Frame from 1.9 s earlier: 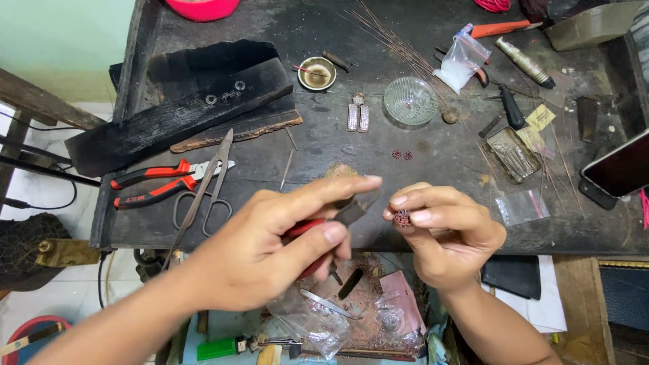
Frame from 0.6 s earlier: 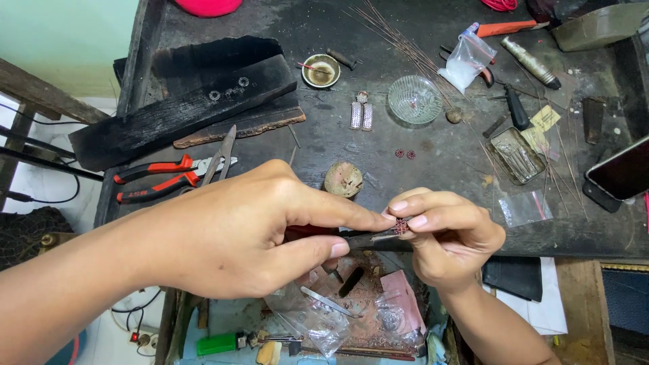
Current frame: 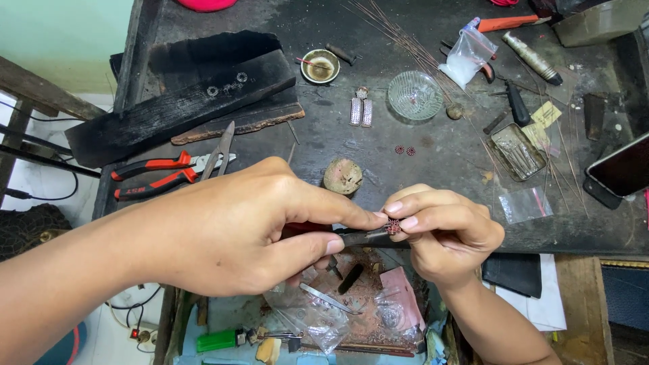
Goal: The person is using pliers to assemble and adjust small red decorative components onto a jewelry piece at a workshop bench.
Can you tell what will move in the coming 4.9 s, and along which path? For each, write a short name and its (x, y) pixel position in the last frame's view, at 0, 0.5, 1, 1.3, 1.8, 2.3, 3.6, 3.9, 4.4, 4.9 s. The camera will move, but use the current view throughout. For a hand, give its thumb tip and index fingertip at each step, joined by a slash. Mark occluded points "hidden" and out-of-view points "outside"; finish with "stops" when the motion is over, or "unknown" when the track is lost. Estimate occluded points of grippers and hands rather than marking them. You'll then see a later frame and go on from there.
small red-handled needle-nose pliers: (335, 234) (331, 232) (330, 232) (331, 233) (331, 233) (332, 231) (323, 211) (321, 213) (316, 211) (307, 216)
red-studded jewelry piece: (392, 227) (390, 233) (388, 235) (389, 235) (388, 235) (389, 233) (382, 221) (375, 224) (385, 222) (389, 219)
left hand: (336, 242)/(391, 230) (331, 240)/(379, 241) (329, 240)/(378, 242) (330, 239)/(375, 245) (327, 239)/(375, 244) (330, 239)/(377, 244) (361, 240)/(357, 222) (359, 239)/(356, 218) (348, 230)/(353, 219) (329, 233)/(345, 187)
right hand: (395, 217)/(407, 227) (394, 215)/(404, 230) (396, 216)/(405, 233) (390, 220)/(404, 233) (392, 216)/(403, 233) (393, 214)/(404, 231) (382, 219)/(431, 206) (380, 228)/(428, 209) (391, 213)/(420, 216) (393, 225)/(411, 222)

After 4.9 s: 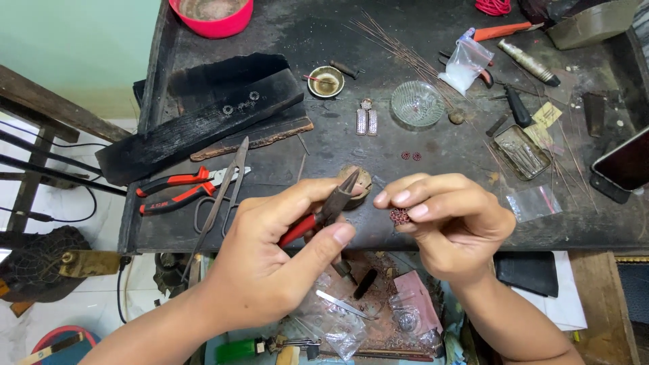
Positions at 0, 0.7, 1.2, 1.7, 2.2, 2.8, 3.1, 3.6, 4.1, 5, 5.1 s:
small red-handled needle-nose pliers: (324, 215) (343, 218) (338, 224) (344, 240) (349, 245) (349, 240) (349, 240) (349, 237) (353, 239) stops
left hand: (345, 229)/(357, 187) (363, 229)/(364, 221) (347, 234)/(358, 204) (351, 254)/(387, 201) (357, 255)/(396, 214) (356, 248)/(399, 227) (354, 247)/(399, 228) (350, 244)/(398, 237) (345, 246)/(368, 263) (346, 247)/(345, 271) (346, 247)/(349, 270)
right hand: (403, 221)/(420, 217) (415, 213)/(439, 203) (408, 215)/(425, 208) (406, 211)/(427, 206) (406, 213)/(422, 217) (410, 206)/(418, 223) (413, 213)/(415, 225) (399, 214)/(413, 220) stops

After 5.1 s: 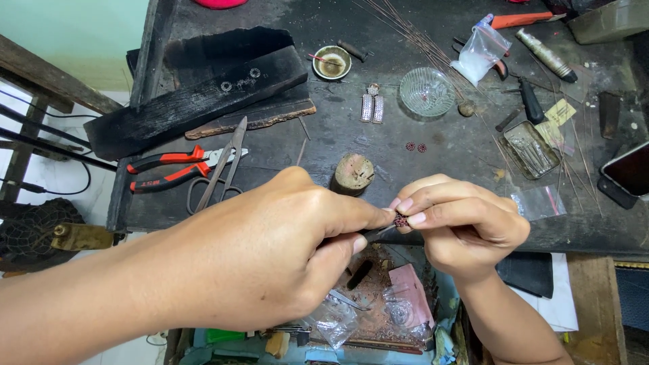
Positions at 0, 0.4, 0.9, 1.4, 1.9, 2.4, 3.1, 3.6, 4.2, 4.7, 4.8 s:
small red-handled needle-nose pliers: (357, 232) (357, 231) (336, 229) (359, 232) (365, 247) (360, 241) (354, 240) (355, 239) (354, 237) (335, 235) (336, 228)
red-studded jewelry piece: (400, 220) (399, 218) (411, 222) (420, 217) (422, 221) (412, 225) (403, 229) (403, 230) (401, 228) (408, 217) (404, 215)
left hand: (345, 241)/(346, 265) (345, 238)/(360, 263) (362, 248)/(362, 238) (368, 243)/(398, 200) (367, 261)/(416, 225) (367, 251)/(408, 236) (357, 253)/(388, 263) (360, 250)/(401, 248) (361, 246)/(390, 252) (366, 245)/(365, 225) (371, 239)/(359, 220)
right hand: (404, 205)/(416, 220) (405, 203)/(416, 219) (416, 216)/(431, 223) (428, 209)/(439, 221) (428, 217)/(443, 221) (423, 216)/(428, 225) (413, 219)/(420, 230) (412, 220)/(420, 230) (408, 217)/(417, 227) (411, 228)/(428, 218) (412, 227)/(425, 216)

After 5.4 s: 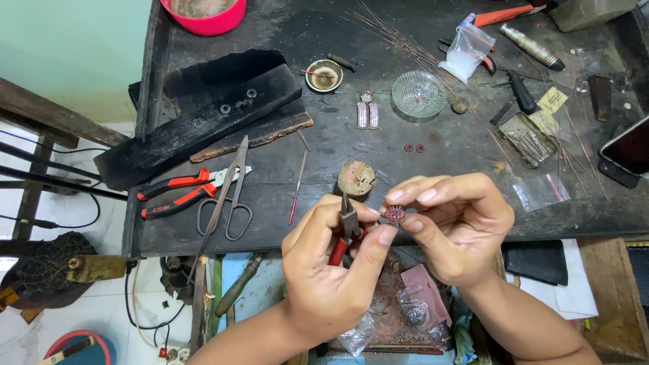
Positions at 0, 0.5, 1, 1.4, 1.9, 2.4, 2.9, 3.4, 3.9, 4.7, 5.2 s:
small red-handled needle-nose pliers: (349, 231) (349, 243) (354, 249) (360, 244) (394, 248) (385, 242) (388, 243) (389, 241) (385, 243) (385, 238) (387, 237)
red-studded jewelry piece: (396, 214) (387, 223) (392, 228) (398, 223) (432, 204) (424, 207) (429, 218) (430, 215) (439, 202) (440, 202) (438, 211)
left hand: (385, 229)/(371, 221) (375, 228)/(369, 218) (379, 235)/(373, 221) (383, 232)/(377, 217) (404, 252)/(416, 204) (397, 247)/(412, 204) (401, 249)/(412, 211) (400, 250)/(412, 210) (393, 250)/(416, 209) (388, 248)/(441, 200) (385, 248)/(443, 209)
right hand: (409, 218)/(430, 203) (402, 228)/(408, 211) (397, 240)/(398, 217) (400, 228)/(407, 218) (439, 207)/(447, 199) (428, 206)/(433, 201) (435, 203)/(439, 211) (434, 202)/(443, 209) (438, 202)/(457, 198) (440, 204)/(458, 206) (441, 200)/(455, 211)

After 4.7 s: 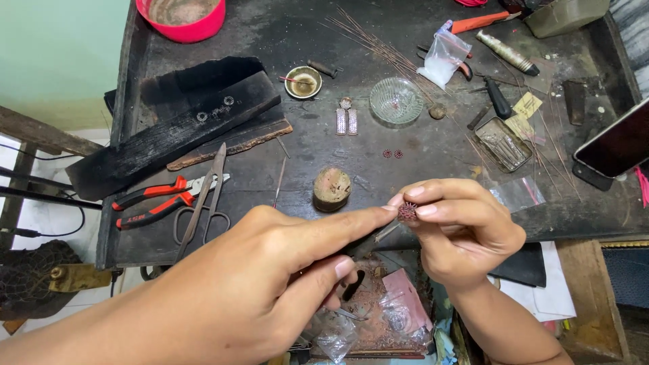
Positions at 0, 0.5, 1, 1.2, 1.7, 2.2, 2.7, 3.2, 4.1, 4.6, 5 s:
small red-handled needle-nose pliers: (345, 252) (349, 250) (347, 247) (346, 248) (350, 246) (351, 246) (350, 245) (331, 254) (339, 226) stops
red-studded jewelry piece: (408, 212) (406, 220) (399, 226) (397, 227) (396, 230) (396, 231) (395, 229) (393, 229) (391, 224) (389, 222) (383, 219)
left hand: (347, 263)/(400, 213) (345, 262)/(405, 222) (337, 256)/(397, 232) (332, 256)/(397, 244) (337, 253)/(393, 247) (336, 251)/(391, 243) (335, 252)/(386, 250) (321, 261)/(374, 236) (385, 238)/(384, 222) (375, 233)/(387, 219) (379, 234)/(385, 215)
right hand: (408, 213)/(425, 216) (410, 210)/(423, 220) (405, 209)/(416, 226) (405, 212)/(413, 226) (402, 211)/(411, 229) (400, 212)/(411, 228) (397, 211)/(410, 228) (397, 218)/(414, 227) (403, 231)/(444, 224) (401, 228)/(452, 225) (396, 228)/(447, 223)

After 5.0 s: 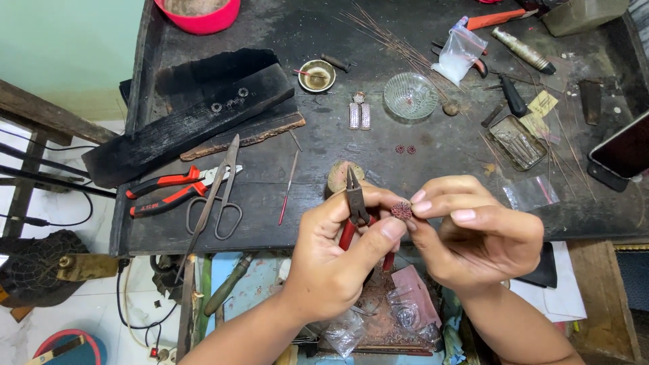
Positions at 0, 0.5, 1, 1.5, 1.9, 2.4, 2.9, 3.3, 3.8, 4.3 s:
small red-handled needle-nose pliers: (359, 217) (355, 217) (354, 215) (353, 216) (356, 215) (356, 216) (349, 231) (358, 239) stops
red-studded jewelry piece: (402, 211) (396, 209) (394, 209) (392, 209) (394, 206) (395, 209) (408, 203) (415, 211) (413, 220) (407, 225)
left hand: (398, 226)/(403, 207) (387, 223)/(394, 202) (388, 221)/(395, 203) (392, 222)/(393, 202) (389, 222)/(394, 200) (386, 220)/(394, 202) (360, 241)/(398, 206) (367, 253)/(402, 230) (361, 254)/(385, 244) (356, 252)/(346, 259)
right hand: (414, 221)/(469, 216) (401, 214)/(413, 205) (402, 215)/(413, 204) (398, 220)/(410, 205) (399, 214)/(413, 205) (401, 216)/(412, 207) (410, 207)/(426, 209) (418, 205)/(435, 215) (426, 205)/(429, 222) (420, 218)/(425, 225)

